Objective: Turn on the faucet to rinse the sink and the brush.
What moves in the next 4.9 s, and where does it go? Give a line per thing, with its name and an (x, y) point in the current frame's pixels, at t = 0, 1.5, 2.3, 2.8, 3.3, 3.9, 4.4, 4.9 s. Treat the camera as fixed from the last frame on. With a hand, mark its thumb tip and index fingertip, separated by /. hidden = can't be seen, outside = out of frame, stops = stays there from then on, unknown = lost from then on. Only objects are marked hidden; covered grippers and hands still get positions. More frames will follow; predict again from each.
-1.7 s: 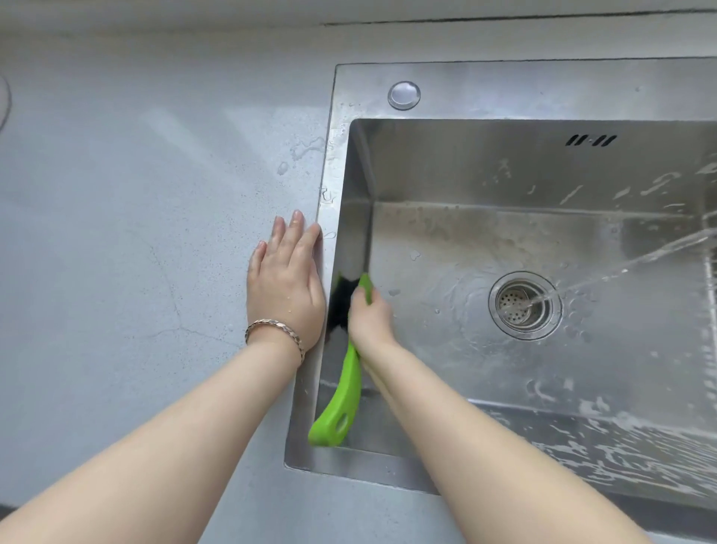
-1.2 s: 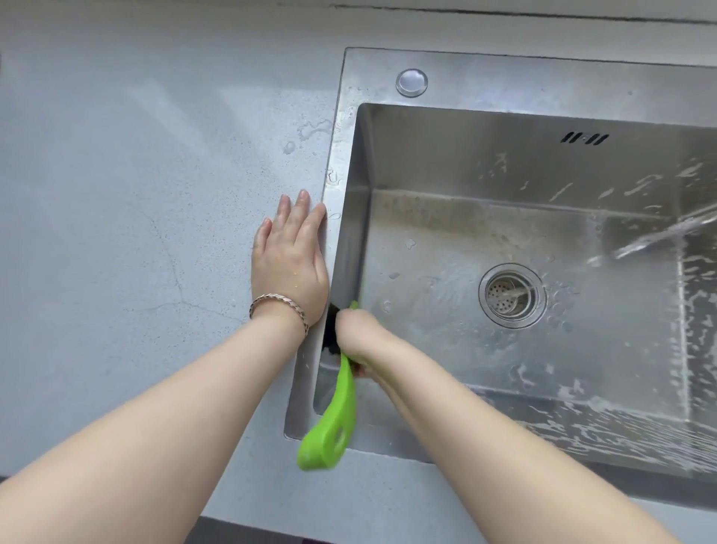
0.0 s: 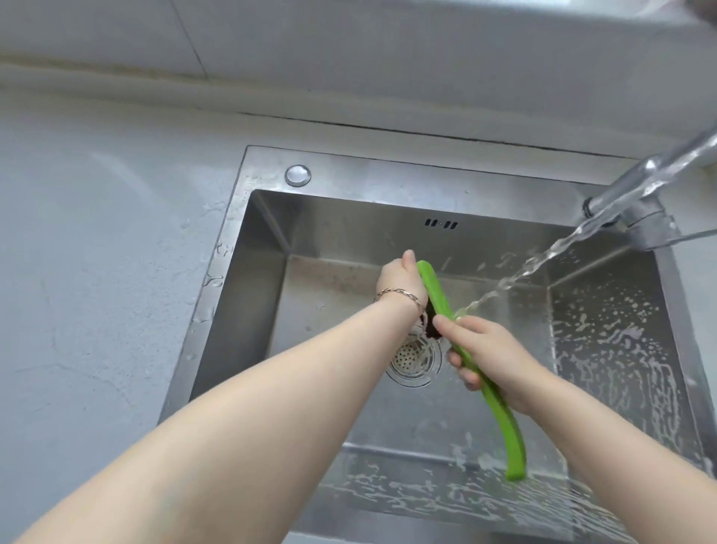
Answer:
green scrub brush with black bristles: (470, 359) (381, 258) (405, 261) (428, 324) (482, 340) (409, 255) (459, 346) (481, 354)
left hand: (408, 255)/(416, 274) (266, 241)/(248, 190) (261, 245)/(238, 187) (294, 266)/(284, 218) (408, 273)/(447, 284) (339, 286)/(347, 284) (364, 282)/(384, 293) (421, 271)/(419, 278)
right hand: (428, 319)/(432, 329) (375, 257)/(356, 236) (394, 258)/(381, 246) (409, 321)/(416, 326) (441, 319)/(441, 316) (399, 261)/(372, 234) (422, 318)/(430, 337) (471, 311)/(471, 314)

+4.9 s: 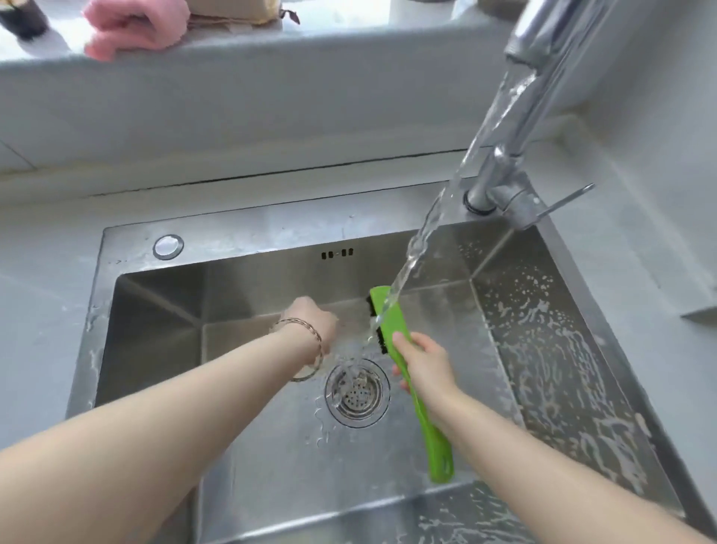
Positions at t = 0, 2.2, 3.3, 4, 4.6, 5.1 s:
green scrub brush with black bristles: (411, 376) (372, 317) (405, 415) (567, 281) (538, 369) (575, 324)
left hand: (325, 310)/(330, 316) (373, 228)/(376, 197) (336, 310)/(364, 329) (339, 345)/(345, 350) (329, 341)/(342, 344) (318, 349)/(337, 349)
right hand: (390, 334)/(391, 337) (384, 305)/(372, 308) (354, 358)/(365, 382) (557, 282)/(548, 229) (509, 345)/(502, 334) (562, 305)/(549, 284)

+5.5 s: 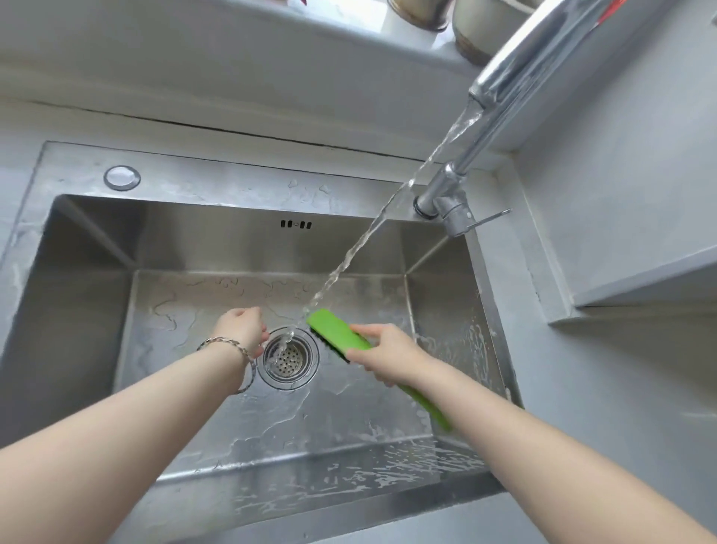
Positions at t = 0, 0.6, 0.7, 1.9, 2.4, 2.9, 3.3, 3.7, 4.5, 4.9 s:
green scrub brush with black bristles: (379, 363) (379, 375) (427, 355) (476, 387) (450, 388) (328, 372) (342, 400) (425, 358) (500, 414) (471, 403)
left hand: (257, 307)/(262, 307) (316, 315)/(333, 313) (308, 317)/(323, 311) (297, 333)/(315, 334) (277, 339)/(292, 340) (264, 269)/(299, 280) (301, 307)/(324, 313) (310, 336)/(327, 341) (285, 352)/(300, 360) (277, 351)/(293, 348)
right hand: (349, 352)/(345, 325) (349, 362)/(349, 323) (398, 351)/(395, 312) (454, 377)/(443, 372) (432, 379)/(425, 369) (298, 338)/(300, 310) (312, 362)/(324, 328) (402, 349)/(395, 311) (472, 399)/(460, 383) (444, 391)/(436, 385)

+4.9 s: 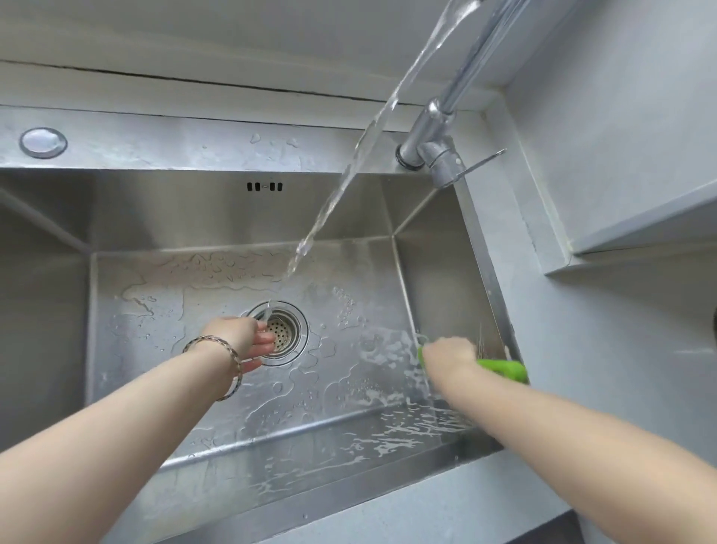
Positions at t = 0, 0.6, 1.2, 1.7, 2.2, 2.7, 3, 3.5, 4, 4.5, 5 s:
green scrub brush with black bristles: (468, 362) (457, 339) (324, 369) (436, 342) (569, 378) (535, 287) (542, 312) (513, 337) (476, 362) (353, 348) (335, 381)
left hand: (258, 328)/(276, 323) (251, 319)/(262, 318) (240, 272)/(275, 283) (301, 313)/(320, 314) (325, 335)/(345, 341) (327, 345)/(345, 345) (326, 339)/(342, 339) (311, 344)/(328, 343) (280, 351)/(296, 350) (251, 303)/(260, 309) (282, 310)/(305, 318)
right hand: (440, 352)/(432, 347) (434, 330)/(424, 325) (285, 336)/(288, 311) (406, 340)/(404, 296) (527, 365)/(511, 327) (501, 279)/(483, 248) (505, 306)/(483, 280) (485, 368)/(471, 350) (453, 386)/(443, 370) (322, 322)/(322, 311) (300, 359)/(303, 326)

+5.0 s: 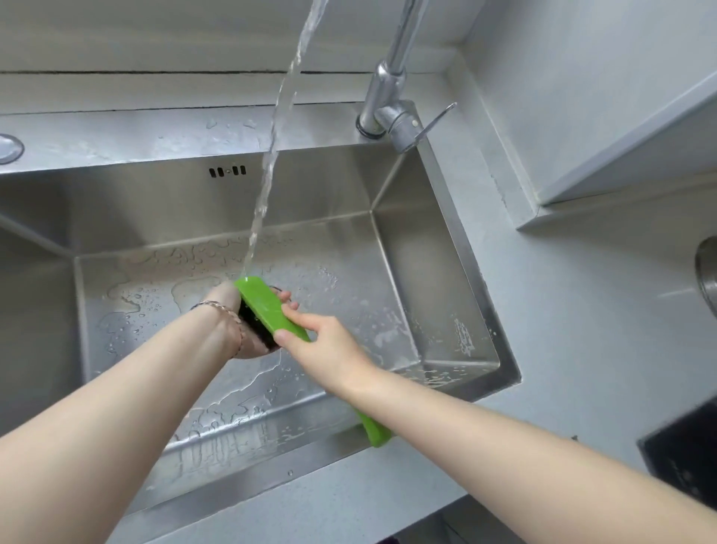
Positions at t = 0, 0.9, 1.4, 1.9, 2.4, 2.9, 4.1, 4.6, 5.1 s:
green scrub brush with black bristles: (311, 350) (493, 316) (488, 284) (428, 306) (428, 299) (353, 283) (216, 442) (196, 440) (175, 443)
left hand: (257, 290)/(278, 294) (265, 323)/(284, 317) (259, 323)/(276, 319) (267, 330)/(282, 324) (263, 325)/(277, 319) (222, 305)/(233, 307) outside/(10, 385) outside outside
right hand: (273, 331)/(277, 302) (462, 323)/(449, 312) (466, 318)/(485, 307) (420, 336)/(414, 320) (423, 326)/(414, 310) (309, 281)/(305, 281) (175, 485)/(152, 475) (163, 467)/(155, 457) (126, 468)/(124, 456)

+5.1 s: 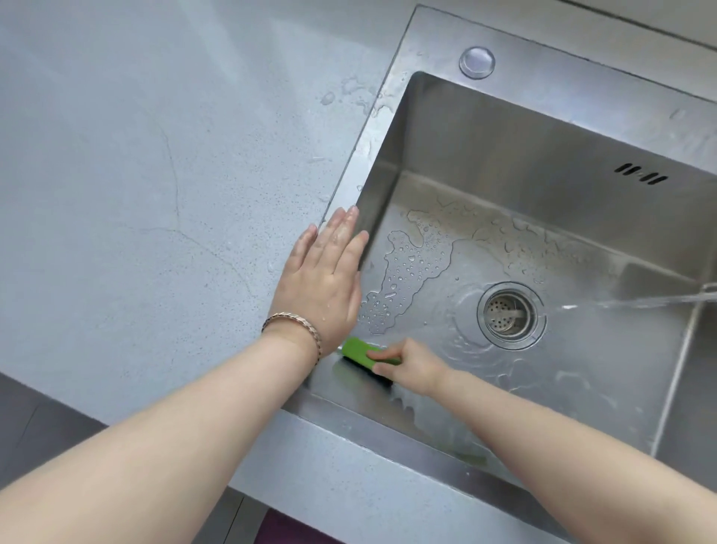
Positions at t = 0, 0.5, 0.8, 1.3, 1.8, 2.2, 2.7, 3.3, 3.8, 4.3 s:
green scrub brush with black bristles: (403, 376) (492, 425) (591, 387) (694, 362) (639, 474) (610, 456) (560, 456) (515, 434) (670, 379) (693, 405)
left hand: (351, 269)/(356, 234) (378, 277)/(385, 214) (476, 267)/(476, 253) (626, 266)/(669, 295) (463, 335)/(460, 329) (432, 353)/(424, 357) (425, 351)/(426, 343) (437, 356)/(428, 342) (547, 281)/(549, 293) (714, 234)/(680, 287)
right hand: (368, 367)/(362, 352) (458, 417)/(449, 400) (552, 357)/(542, 334) (643, 325)/(640, 295) (585, 474)/(557, 446) (563, 457)/(541, 433) (519, 448)/(498, 422) (481, 427)/(466, 409) (644, 305)/(617, 290) outside/(669, 303)

